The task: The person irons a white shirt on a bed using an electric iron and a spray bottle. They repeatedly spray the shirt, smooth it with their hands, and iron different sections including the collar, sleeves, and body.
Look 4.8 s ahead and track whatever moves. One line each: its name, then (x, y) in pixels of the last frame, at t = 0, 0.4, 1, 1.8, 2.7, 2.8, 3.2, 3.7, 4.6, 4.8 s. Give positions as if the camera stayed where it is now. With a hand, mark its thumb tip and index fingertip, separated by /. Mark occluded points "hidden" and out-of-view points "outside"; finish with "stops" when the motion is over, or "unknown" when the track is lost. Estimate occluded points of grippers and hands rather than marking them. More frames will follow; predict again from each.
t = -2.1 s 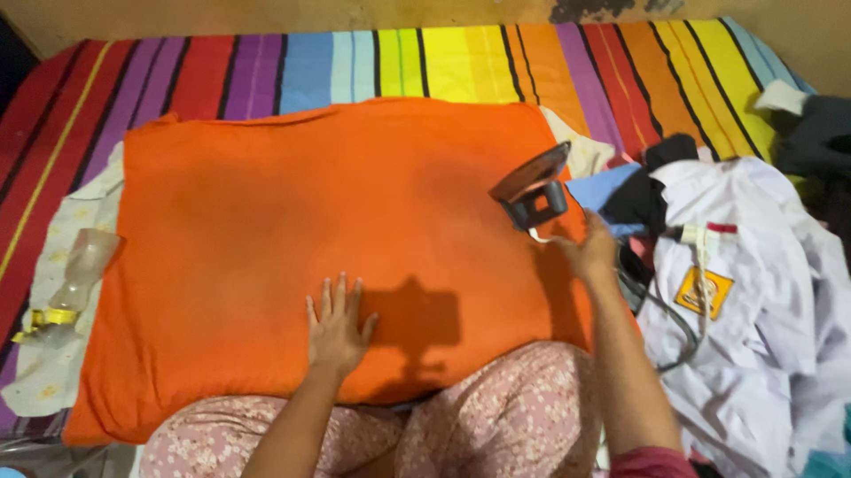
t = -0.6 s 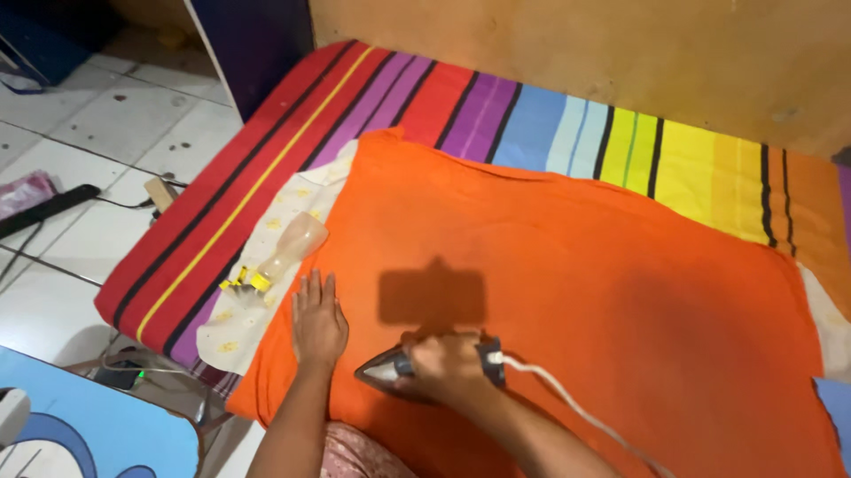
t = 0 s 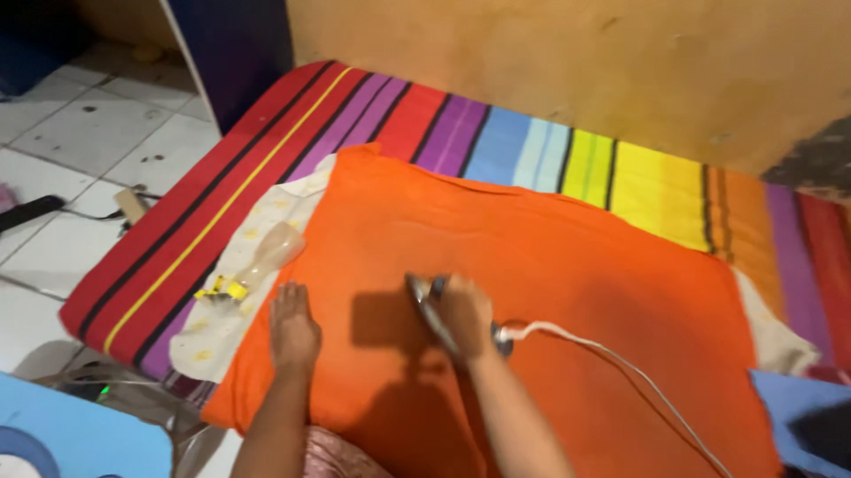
electric iron: (449, 319) (637, 401) (562, 336) (720, 423) (709, 357) (693, 349) (717, 362) stops
left hand: (304, 315)/(299, 284) (470, 338)/(464, 301) (480, 340)/(468, 303) (477, 347)/(464, 310) (542, 384)/(528, 339) (574, 411)/(563, 363) (636, 477)/(637, 424) outside (706, 433)/(708, 387) (688, 371)/(683, 318)
right hand: (419, 290)/(437, 293) (613, 360)/(642, 374) (537, 330)/(550, 310) (691, 385)/(720, 395) (702, 361)/(707, 360) (688, 359)/(699, 360) outside outside outside outside

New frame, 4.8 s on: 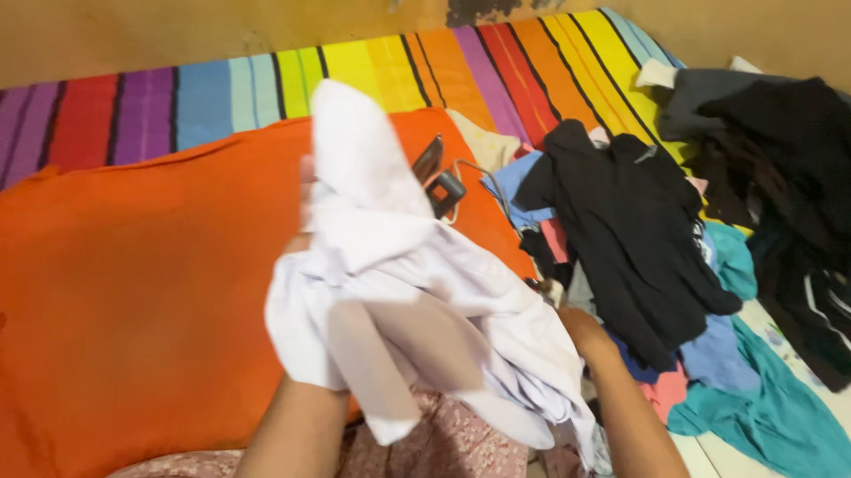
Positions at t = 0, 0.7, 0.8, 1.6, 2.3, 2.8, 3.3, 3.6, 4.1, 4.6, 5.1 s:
white school shirt: (406, 285) (234, 300) (267, 313) (266, 280) (150, 158) (242, 289) (248, 273) (259, 269) (267, 271) (212, 282) (212, 282)
clear spray bottle with yellow nozzle: outside outside outside outside outside outside outside outside outside (222, 328) (288, 369)
left hand: (354, 208)/(350, 170) (220, 302)/(192, 261) (264, 303)/(269, 276) (101, 222)/(118, 234) unknown
right hand: (546, 325)/(548, 320) (309, 283)/(297, 239) (286, 274)/(302, 244) (390, 156)/(384, 155) (350, 22)/outside (369, 332)/(365, 315) (203, 310)/(204, 307) (196, 279)/(203, 270) (195, 280)/(197, 278) (194, 339)/(153, 279) (255, 340)/(242, 315)

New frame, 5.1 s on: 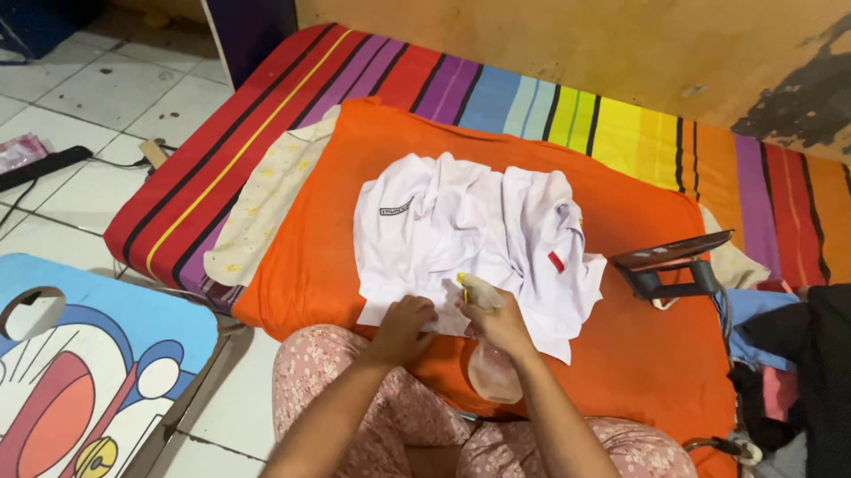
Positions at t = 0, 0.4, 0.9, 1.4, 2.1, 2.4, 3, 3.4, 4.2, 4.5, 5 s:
white school shirt: (472, 246) (472, 246) (472, 246) (462, 225) (473, 225) (529, 118) (462, 236) (479, 215) (502, 222) (500, 217) (488, 218)
clear spray bottle with yellow nozzle: (489, 345) (475, 303) (544, 348) (567, 385) (546, 349) (550, 366) (526, 335) (535, 367) (539, 323) (440, 240) (310, 189)
left hand: (433, 337)/(433, 321) (433, 337)/(433, 321) (449, 339)/(453, 329) (362, 261)/(361, 256) (461, 238)/(466, 235) (422, 31)/(449, 14) (391, 291)/(381, 272) (395, 211)/(381, 191) (428, 313)/(437, 298) (417, 291)/(417, 272) (423, 280)/(420, 272)
right hand: (465, 305)/(463, 280) (460, 269)/(460, 245) (535, 312)/(534, 300) (561, 336)/(571, 312) (548, 306)/(553, 292) (544, 319)/(553, 295) (517, 299)/(517, 271) (527, 327)/(532, 302) (531, 291)/(540, 266) (428, 219)/(442, 193) (283, 201)/(314, 163)

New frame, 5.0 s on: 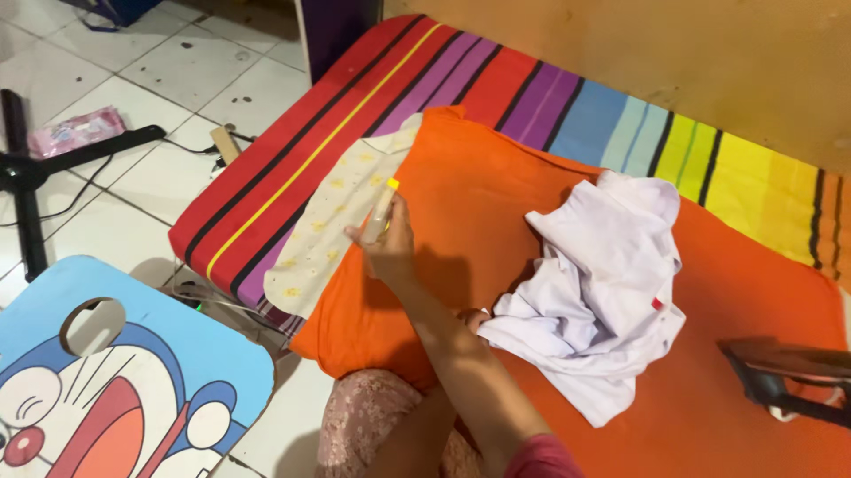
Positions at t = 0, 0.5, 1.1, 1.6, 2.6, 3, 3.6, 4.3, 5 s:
electric iron: (787, 376) (787, 376) (787, 376) (787, 376) (752, 348) (640, 377) (521, 320) (517, 316) (688, 410)
white school shirt: (592, 292) (596, 302) (672, 409) (546, 475) (524, 435) (517, 432) (516, 422) (514, 418) (521, 432)
clear spray bottle with yellow nozzle: (382, 223) (371, 237) stops
left hand: (489, 332)/(486, 321) (517, 331)/(507, 325) (630, 342)/(616, 324) (490, 293)/(468, 282) (456, 302)/(439, 306) (456, 294)/(445, 301) (455, 299)/(446, 301) stops
right hand: (348, 231)/(387, 190) (601, 371)/(622, 349) outside (716, 410)/(727, 402) (744, 365)/(774, 357) (612, 378)/(637, 354) (504, 318)/(521, 294) (496, 312)/(514, 290) (656, 404)/(682, 388)

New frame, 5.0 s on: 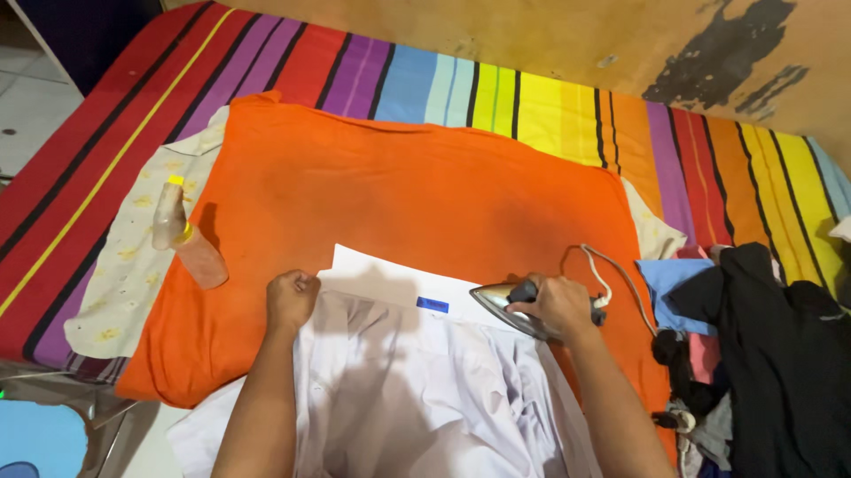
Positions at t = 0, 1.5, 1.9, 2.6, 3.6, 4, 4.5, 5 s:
electric iron: (532, 308) (546, 322) (394, 283) (564, 316) (656, 362) stops
white school shirt: (412, 378) (408, 370) (402, 362) (416, 374) (481, 196) (401, 275) (392, 255) (423, 185)
left hand: (314, 279)/(312, 282) (313, 273)/(308, 276) (313, 275)/(310, 277) (321, 282)/(310, 270) outside (254, 284)/(261, 277) (277, 230)/(275, 233) (300, 253)/(305, 241)
right hand: (504, 311)/(521, 291) (513, 318)/(531, 296) (373, 282)/(381, 260) (539, 312)/(559, 296) (744, 90)/(748, 89) (513, 312)/(519, 304) (531, 228)/(545, 207) (546, 273)/(539, 264)

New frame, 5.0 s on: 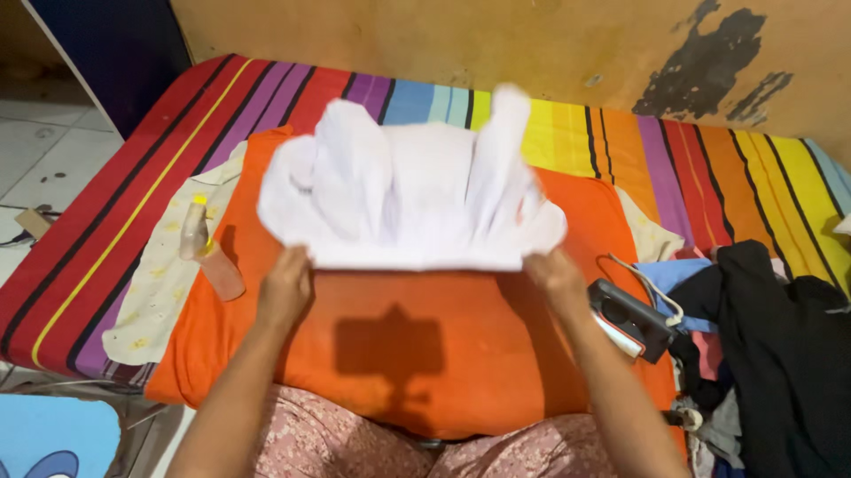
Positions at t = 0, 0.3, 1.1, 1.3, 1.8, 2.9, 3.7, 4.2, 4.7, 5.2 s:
electric iron: (625, 320) (625, 320) (473, 342) (495, 336) (345, 321) (481, 338) (632, 330) stops
white school shirt: (412, 193) (406, 236) (405, 236) (408, 235) (406, 234) (403, 237) (385, 244) (367, 261) (250, 310) (387, 349)
left hand: (304, 261)/(309, 249) (292, 315)/(294, 309) (315, 310)/(302, 302) (317, 312)/(305, 304) (310, 311)/(296, 300) (311, 319)/(281, 310) (312, 304)/(309, 283) (293, 337)/(262, 299) (190, 289)/(132, 220) (348, 288)/(348, 272)
right hand: (535, 269)/(527, 260) (538, 310)/(535, 306) (450, 322)/(476, 311) (474, 319)/(501, 310) (335, 305)/(361, 293) (449, 330)/(468, 312) (536, 264)/(540, 264) (434, 280)/(441, 270) (569, 231)/(563, 236) (528, 286)/(527, 303)

